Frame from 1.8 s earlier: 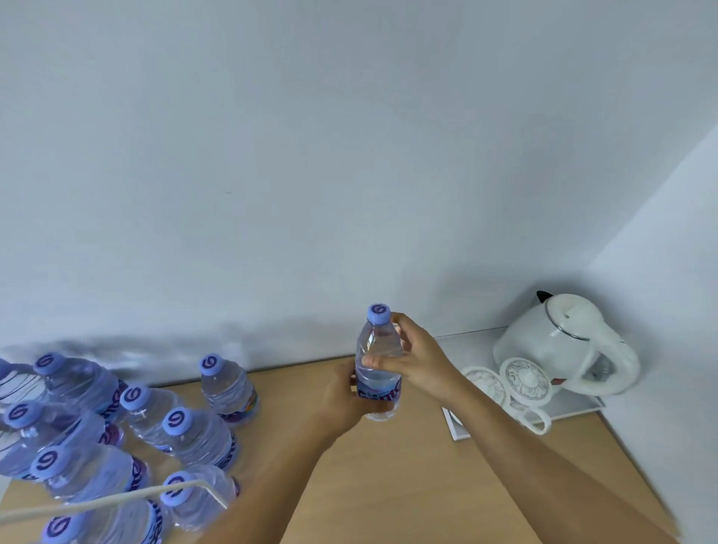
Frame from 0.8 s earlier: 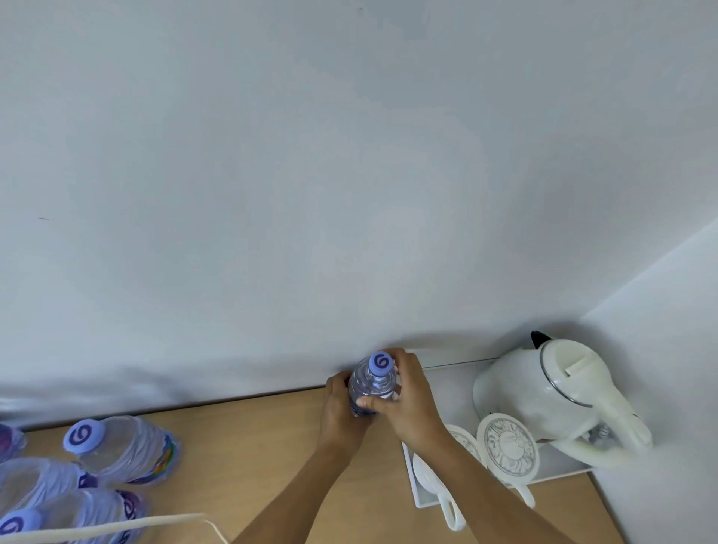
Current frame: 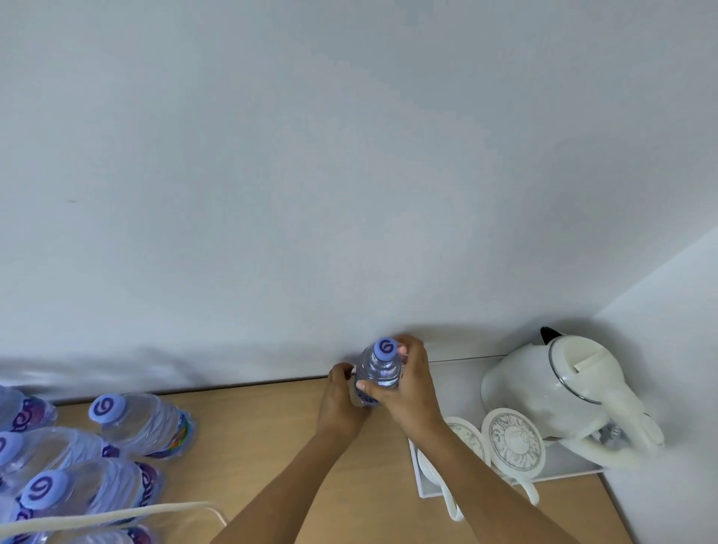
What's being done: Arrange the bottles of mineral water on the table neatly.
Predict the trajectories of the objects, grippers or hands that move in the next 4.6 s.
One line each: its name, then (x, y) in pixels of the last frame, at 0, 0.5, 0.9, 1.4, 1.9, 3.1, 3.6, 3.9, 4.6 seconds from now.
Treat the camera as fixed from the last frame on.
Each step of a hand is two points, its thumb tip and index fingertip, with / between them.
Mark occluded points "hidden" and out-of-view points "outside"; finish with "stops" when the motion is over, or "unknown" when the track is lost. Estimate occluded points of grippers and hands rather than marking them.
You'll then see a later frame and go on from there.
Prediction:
clear water bottle with blue cap: outside outside outside outside outside (202, 491) (211, 486) (248, 456) (318, 400)
left hand: (374, 403)/(354, 368) (306, 472)/(283, 434) outside outside outside/(121, 531) (243, 531)/(215, 472) (255, 512)/(232, 461) (285, 486)/(260, 435) (342, 432)/(317, 395)
right hand: (358, 386)/(390, 344) (302, 433)/(342, 410) outside/(147, 489) outside outside/(86, 510) (154, 519)/(188, 455) (176, 513)/(179, 448) (215, 479)/(241, 415) (303, 417)/(315, 376)

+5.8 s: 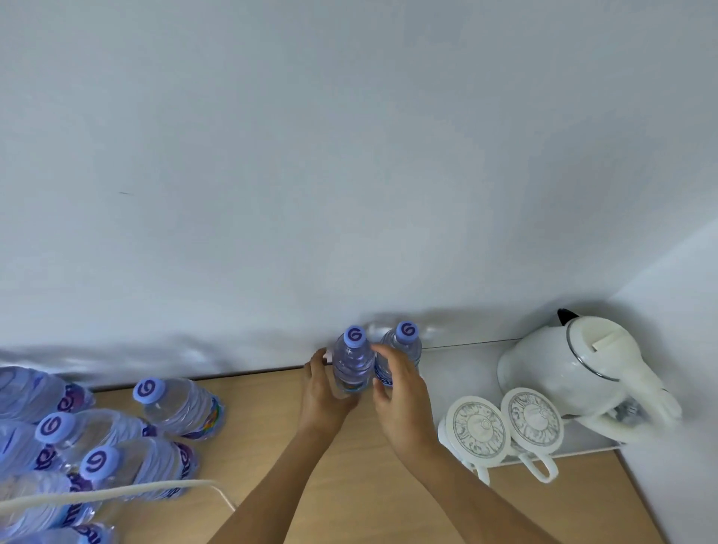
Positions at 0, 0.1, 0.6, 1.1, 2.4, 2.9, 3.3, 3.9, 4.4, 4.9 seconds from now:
clear water bottle with blue cap: (179, 406) (179, 406) (179, 406) (179, 406) (290, 419) (354, 483) (372, 502) (300, 414) (270, 397) (272, 401)
left hand: (363, 395)/(328, 351) (348, 404)/(315, 363) (255, 454)/(218, 436) (232, 459)/(198, 439) (307, 461)/(280, 432) (373, 521)/(355, 461) outside/(380, 478) (323, 489)/(294, 428) (310, 481)/(272, 407) (318, 473)/(261, 414)
right hand: (378, 379)/(372, 347) (379, 384)/(370, 354) (256, 426)/(254, 391) (150, 431)/(170, 368) (244, 445)/(298, 417) (322, 523)/(343, 468) (346, 531)/(364, 483) (280, 418)/(281, 368) (243, 422)/(237, 332) (240, 421)/(242, 357)

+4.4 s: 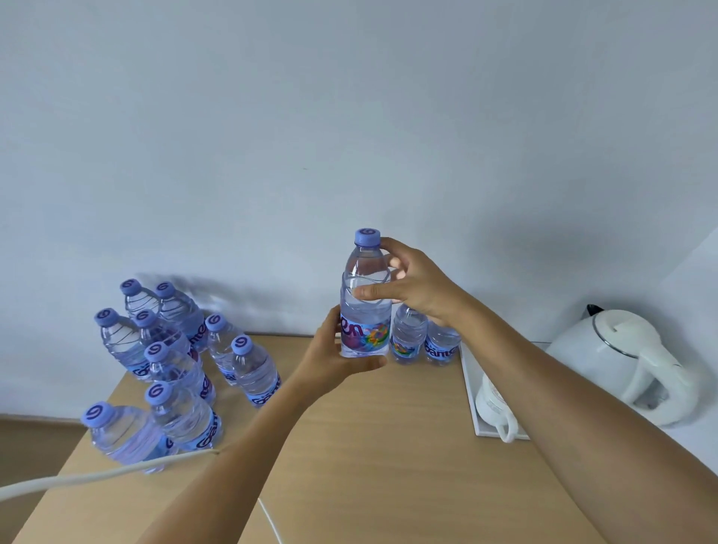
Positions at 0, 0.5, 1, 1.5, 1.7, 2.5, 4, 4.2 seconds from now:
clear water bottle with blue cap: (408, 332) (408, 332) (408, 332) (408, 332) (408, 332) (408, 332) (410, 323) (410, 317)
clear water bottle with blue cap: (366, 297) (365, 303) (357, 300) (358, 335) (362, 343) (369, 324) stops
left hand: (384, 359)/(363, 311) (387, 362)/(354, 316) (374, 357)/(346, 319) (366, 378)/(348, 351) (371, 375)/(353, 355) (370, 353)/(358, 335) (413, 369)/(405, 331) (418, 364)/(407, 332)
right hand: (357, 292)/(357, 246) (352, 297)/(356, 263) (346, 292)/(345, 266) (345, 331)/(356, 305) (351, 344)/(359, 315) (363, 326)/(375, 300) (407, 292)/(411, 272) (405, 284)/(416, 264)

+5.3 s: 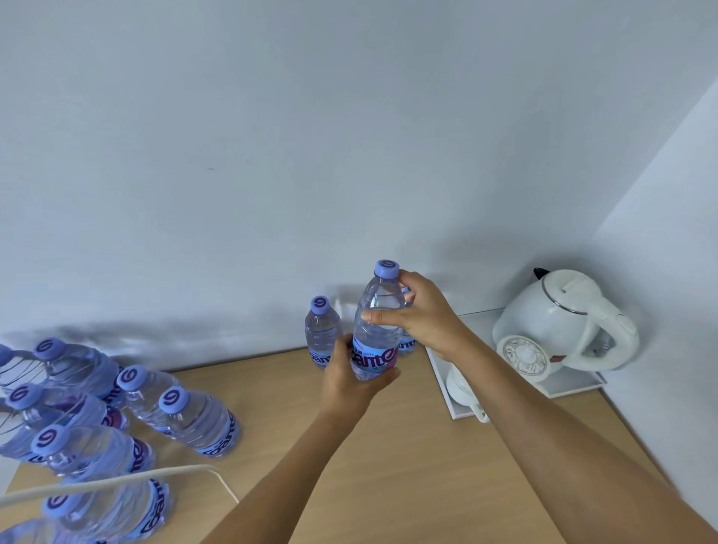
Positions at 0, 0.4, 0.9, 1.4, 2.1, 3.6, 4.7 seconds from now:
clear water bottle with blue cap: (378, 323) (380, 339) (373, 338) (368, 322) stops
clear water bottle with blue cap: (200, 421) (200, 421) (200, 421) (200, 421) (200, 421) (250, 411) (425, 395)
left hand: (399, 372)/(367, 344) (395, 377)/(373, 352) (384, 366)/(370, 343) (371, 348)/(366, 340) (344, 390)/(315, 380) (274, 463)/(245, 415) (453, 460)/(424, 411)
right hand: (363, 313)/(372, 284) (369, 341)/(380, 317) (362, 345)/(368, 312) (364, 326)/(369, 301) (344, 363)/(352, 333) (215, 388)/(243, 379) (411, 338)/(408, 335)

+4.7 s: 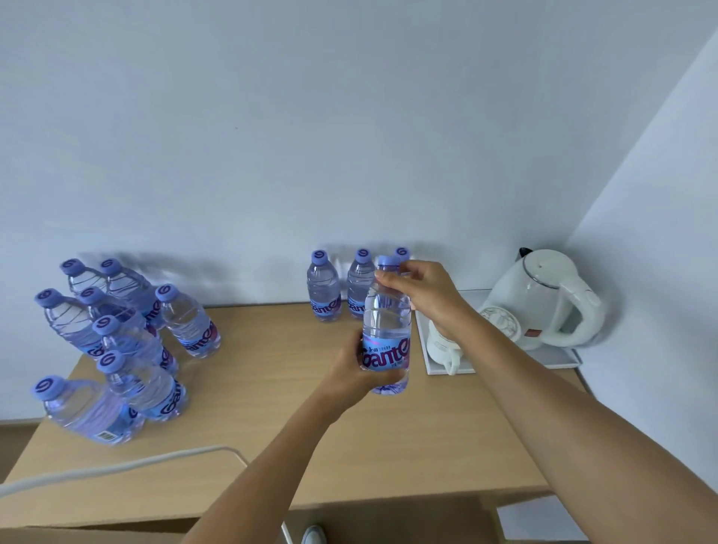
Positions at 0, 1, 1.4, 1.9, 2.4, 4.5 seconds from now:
clear water bottle with blue cap: (387, 325) (397, 316) (401, 309) stops
clear water bottle with blue cap: (187, 321) (187, 321) (187, 321) (187, 321) (187, 321) (349, 313)
left hand: (402, 377)/(387, 340) (412, 346)/(389, 309) (411, 337)/(385, 309) (385, 346)/(370, 313) (276, 352)/(246, 341) (365, 375)/(352, 344)
right hand: (378, 274)/(379, 275) (395, 302)/(395, 286) (399, 293)/(402, 280) (393, 283)/(404, 250) (248, 315)/(252, 281) (339, 281)/(341, 273)

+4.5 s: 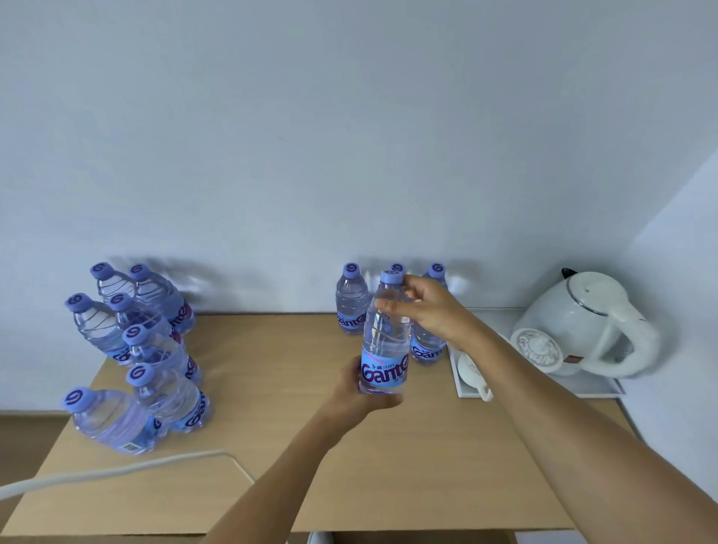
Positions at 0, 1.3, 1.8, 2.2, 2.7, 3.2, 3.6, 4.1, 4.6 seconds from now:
clear water bottle with blue cap: (169, 396) (169, 396) (169, 396) (169, 396) (169, 396) (177, 394) (200, 394) (284, 361) (339, 381)
left hand: (402, 402)/(386, 366) (401, 358)/(389, 332) (404, 361)/(386, 330) (363, 369)/(339, 351) (236, 425)/(202, 420) (187, 430)/(152, 413) (210, 443)/(166, 412) (280, 441)/(277, 407) (356, 439)/(335, 405)
right hand: (379, 301)/(379, 292) (385, 324)/(395, 301) (386, 321)/(406, 287) (361, 323)/(376, 285) (217, 406)/(227, 354) (127, 410)/(145, 368) (150, 375)/(163, 370) (242, 301)/(260, 315) (311, 336)/(328, 342)

